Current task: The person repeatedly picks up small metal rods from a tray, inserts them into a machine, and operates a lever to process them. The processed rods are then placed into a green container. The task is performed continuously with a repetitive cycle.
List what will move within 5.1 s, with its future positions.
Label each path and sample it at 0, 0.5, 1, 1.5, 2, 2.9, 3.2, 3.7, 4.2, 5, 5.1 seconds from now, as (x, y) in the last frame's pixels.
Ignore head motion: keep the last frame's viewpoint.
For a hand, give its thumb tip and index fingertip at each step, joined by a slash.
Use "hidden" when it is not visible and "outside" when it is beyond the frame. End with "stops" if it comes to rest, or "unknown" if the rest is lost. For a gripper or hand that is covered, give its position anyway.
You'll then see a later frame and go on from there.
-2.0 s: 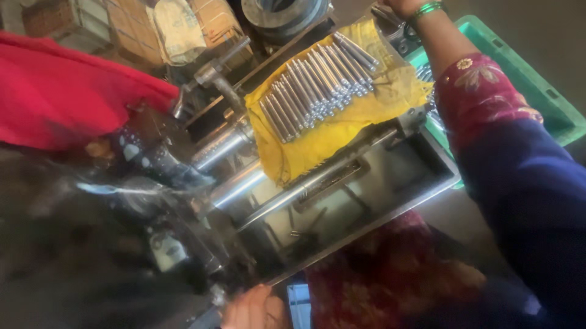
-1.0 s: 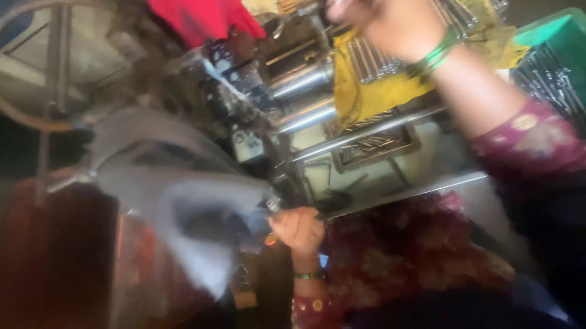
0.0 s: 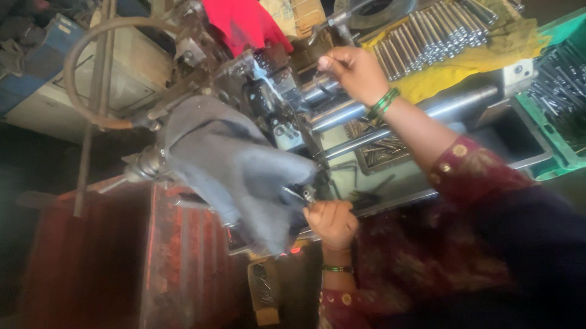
small steel rod: (320, 73) (291, 90) (280, 94) hidden hidden hidden hidden hidden hidden hidden hidden
right hand: (323, 64)/(325, 70) (306, 80)/(300, 79) (295, 95)/(283, 89) (315, 107)/(297, 80) (315, 106)/(295, 83) unknown

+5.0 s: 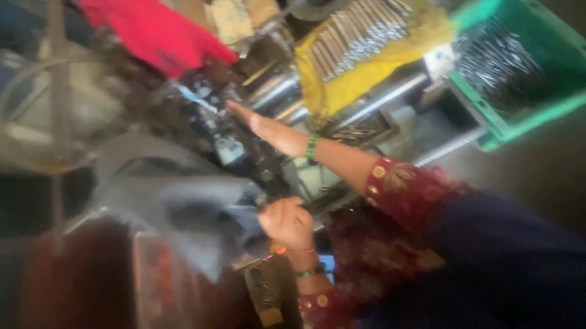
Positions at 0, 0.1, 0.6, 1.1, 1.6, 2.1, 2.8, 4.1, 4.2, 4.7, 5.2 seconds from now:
handful of steel rods: hidden hidden hidden (468, 71) (477, 79) (459, 64) (491, 40) hidden hidden hidden outside
left hand: (292, 206)/(300, 202) (292, 205)/(300, 201) (281, 207)/(291, 202) (278, 204)/(289, 202) (277, 202)/(290, 203) (278, 201)/(290, 203) (278, 204)/(289, 203) (280, 206)/(290, 204) (280, 205)/(291, 203) (284, 205)/(291, 203) (287, 204)/(292, 204)
right hand: (253, 120)/(230, 103) (265, 119)/(241, 99) (490, 37)/(483, 34) (461, 75)/(469, 71) (474, 81)/(482, 78) (450, 69)/(461, 62) (481, 32)/(491, 30) (475, 69)/(474, 68) (472, 99)/(469, 95) (480, 66)/(484, 49) outside

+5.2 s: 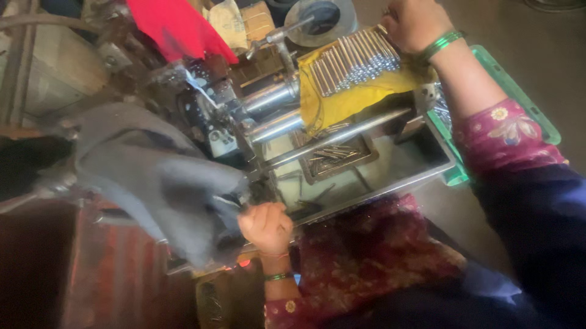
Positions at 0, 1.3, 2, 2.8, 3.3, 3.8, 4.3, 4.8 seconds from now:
metal machine lever: (236, 205) (237, 205) (241, 206) (243, 205) (246, 206) (249, 208) stops
handful of steel rods: (388, 18) hidden (422, 30) stops
small steel rod: hidden hidden (285, 100) (282, 98) (250, 99) (231, 98) stops
left hand: (277, 209)/(283, 208) (276, 209)/(282, 212) (280, 208)/(286, 208) (283, 209)/(289, 209) (286, 210)/(291, 211) (289, 210)/(294, 211) stops
right hand: (385, 21)/(391, 18) (396, 28)/(384, 7) (278, 106)/(276, 94) (278, 104)/(278, 94) (245, 107)/(249, 100) (225, 101)/(236, 105) (227, 98)/(241, 106) (227, 102)/(236, 108)

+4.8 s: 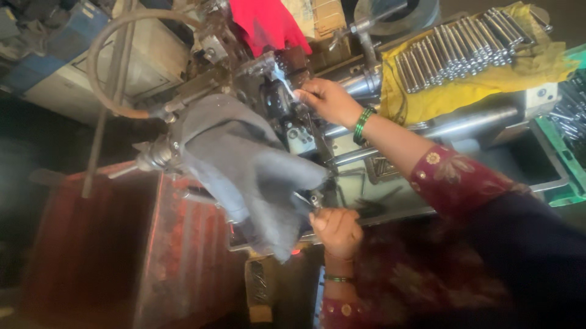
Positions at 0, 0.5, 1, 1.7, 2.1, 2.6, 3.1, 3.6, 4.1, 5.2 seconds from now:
small steel rod: (304, 93) (318, 89) (312, 93) (301, 97) hidden hidden hidden hidden hidden hidden
right hand: (297, 95)/(304, 101) (317, 86)/(321, 95) (330, 84)/(323, 82) (316, 107)/(306, 94) (332, 119)/(315, 90) (328, 118)/(312, 91) (329, 120)/(314, 87) (327, 120)/(311, 87) stops

